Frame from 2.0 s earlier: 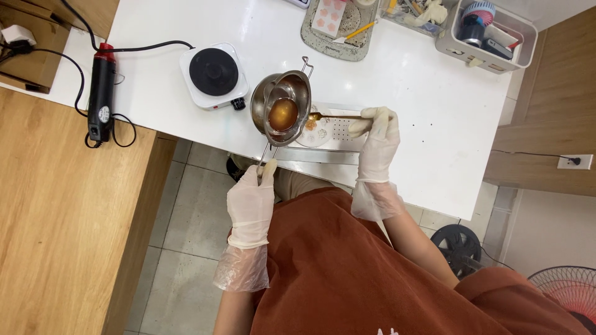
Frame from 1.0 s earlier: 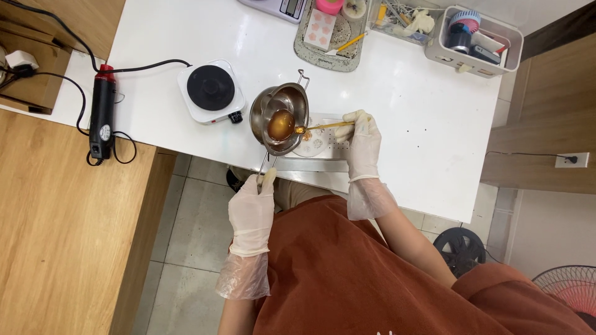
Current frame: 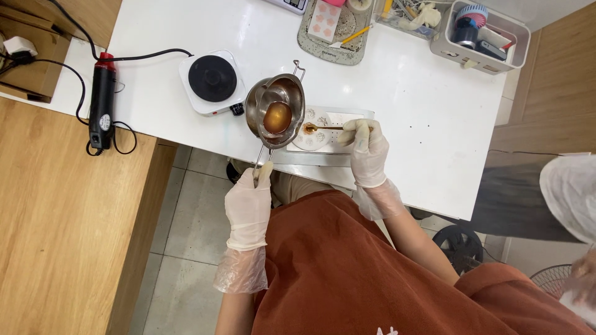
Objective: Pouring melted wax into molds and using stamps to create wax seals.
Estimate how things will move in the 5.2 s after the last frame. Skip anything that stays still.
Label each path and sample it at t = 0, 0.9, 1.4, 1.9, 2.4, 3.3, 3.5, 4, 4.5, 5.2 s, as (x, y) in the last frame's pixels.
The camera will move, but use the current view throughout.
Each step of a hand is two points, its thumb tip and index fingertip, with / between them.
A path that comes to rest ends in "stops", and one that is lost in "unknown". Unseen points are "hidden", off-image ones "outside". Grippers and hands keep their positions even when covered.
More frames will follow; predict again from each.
steel double-boiler wax melting pot: (277, 110) (281, 112) (288, 113) (285, 113) (274, 109) (275, 110) (280, 110) (287, 109) (291, 108) (287, 102)
long-handled gold spoon: (329, 128) (336, 120) (315, 119) (321, 119) (331, 125) (331, 123) (318, 114) (312, 115) (329, 117) (334, 119)
left hand: (270, 168)/(264, 178) (273, 169)/(264, 179) (278, 170)/(268, 179) (276, 169)/(267, 179) (268, 166)/(260, 179) (268, 166)/(260, 179) (272, 168)/(263, 180) (277, 167)/(269, 170) (279, 163)/(268, 172) (275, 157)/(264, 166)
right hand: (361, 124)/(350, 127) (377, 107)/(364, 113) (351, 104)/(337, 111) (360, 104)/(346, 112) (375, 114)/(360, 120) (373, 114)/(359, 118) (361, 102)/(346, 106) (350, 101)/(335, 109) (369, 105)/(355, 111) (372, 111)/(359, 115)

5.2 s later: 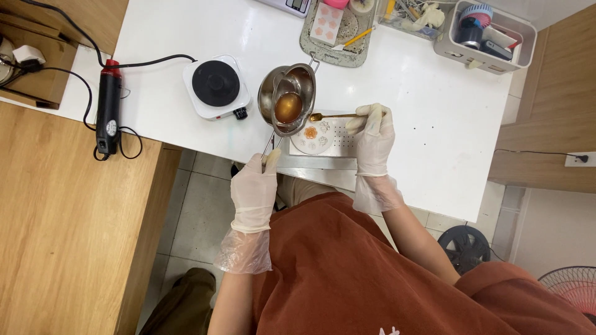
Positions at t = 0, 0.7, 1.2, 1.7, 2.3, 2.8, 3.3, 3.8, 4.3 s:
long-handled gold spoon: (337, 115) (334, 112) (324, 106) (334, 109) (337, 116) (334, 119) (323, 103) (327, 105) (337, 113)
right hand: (376, 106)/(362, 111) (373, 109)/(359, 111) (357, 93)/(342, 98) (375, 98)/(360, 104) (376, 109)/(361, 112) (368, 115)/(357, 118) (359, 92)/(346, 97) (365, 91)/(350, 99) (378, 101)/(362, 107)

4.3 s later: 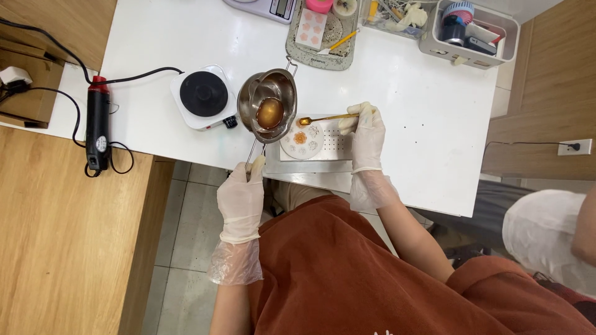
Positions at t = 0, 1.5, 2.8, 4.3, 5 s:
steel double-boiler wax melting pot: (269, 105) (273, 108) (276, 105) (284, 109) (264, 123)
long-handled gold spoon: (328, 118) (333, 117) (315, 112) (313, 113) (308, 118)
left hand: (263, 163)/(254, 168) (265, 164)/(256, 171) (268, 163)/(259, 170) (273, 165)/(263, 174) (259, 180)/(253, 190)
right hand: (367, 104)/(352, 112) (371, 106)/(358, 111) (355, 98)/(341, 105) (351, 99)/(336, 106) (346, 101)/(331, 110)

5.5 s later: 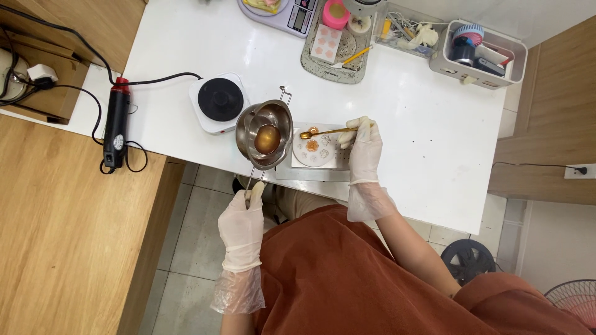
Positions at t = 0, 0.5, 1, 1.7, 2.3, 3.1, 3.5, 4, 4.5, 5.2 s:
steel double-boiler wax melting pot: (266, 134) (268, 133) (272, 131) (278, 129) (268, 128) (268, 128) (268, 129) (267, 129) (271, 127) (281, 132)
long-handled gold spoon: (328, 132) (326, 134) (329, 134) (309, 133) (325, 133) (328, 134) (328, 134) (323, 138) (331, 126) (312, 133)
left hand: (261, 187)/(254, 197) (262, 188)/(256, 196) (266, 185)/(258, 193) (271, 185)/(264, 189) (264, 181)/(257, 188) (264, 181)/(257, 192) (265, 182)/(257, 192) (264, 182)/(256, 193) (266, 181)/(259, 192) (272, 188)/(265, 196)
right hand: (365, 119)/(351, 126) (361, 124)/(348, 130) (366, 125)/(353, 129) (342, 117)/(329, 125) (362, 120)/(348, 127) (365, 123)/(352, 128) (364, 124)/(352, 129) (353, 138)/(345, 141) (371, 112)/(358, 118) (347, 116)/(334, 126)

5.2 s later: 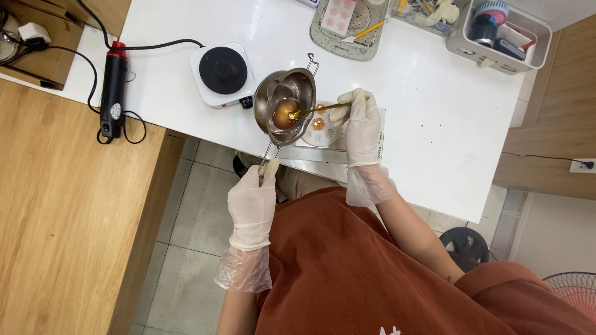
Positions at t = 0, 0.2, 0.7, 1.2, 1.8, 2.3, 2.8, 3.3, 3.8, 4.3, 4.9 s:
steel double-boiler wax melting pot: (287, 106) (288, 108) (281, 110) (272, 110) (272, 110) (273, 110) (273, 110) (280, 104) (286, 105) (276, 108) (274, 110)
long-handled gold spoon: (320, 109) (319, 112) (320, 114) (331, 116) (331, 115) (330, 117) (332, 114) (318, 106) (313, 112) (331, 119) (333, 125)
right hand: (359, 92)/(344, 102) (356, 95)/(340, 103) (358, 97)/(345, 105) (373, 101)/(357, 109) (370, 101)/(356, 110) (370, 103)/(356, 110) (372, 98)/(358, 107) (360, 89)/(344, 96) (351, 95)/(336, 103) (370, 102)/(357, 111) (375, 110)/(361, 118)

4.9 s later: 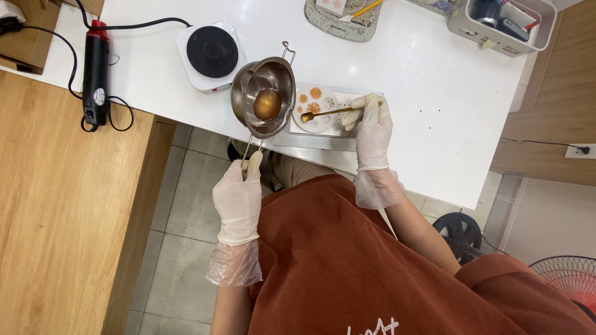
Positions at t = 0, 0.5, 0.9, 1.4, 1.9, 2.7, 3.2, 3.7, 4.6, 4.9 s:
steel double-boiler wax melting pot: (265, 97) (265, 97) (265, 97) (271, 96) (274, 98) (262, 99) (263, 100) (264, 97) (294, 101) (290, 103)
long-handled gold spoon: (329, 113) (328, 115) (326, 116) (322, 97) (308, 100) (331, 113) (326, 116) (323, 117) (322, 105) (325, 108)
left hand: (259, 157)/(252, 167) (259, 158)/(252, 168) (258, 158)/(251, 169) (263, 159)/(256, 168) (266, 160)/(258, 166) (256, 159)/(249, 171) (258, 162)/(250, 173) (257, 159)/(250, 170) (280, 163)/(268, 169) (278, 164)/(269, 170)
right hand: (373, 96)/(358, 105) (367, 107)/(354, 112) (361, 111)/(351, 116) (370, 79)/(354, 88) (348, 80)/(333, 90) (374, 97)/(359, 106) (365, 104)/(352, 111) (359, 113)/(348, 117) (363, 89)/(347, 98) (369, 91)/(352, 100)

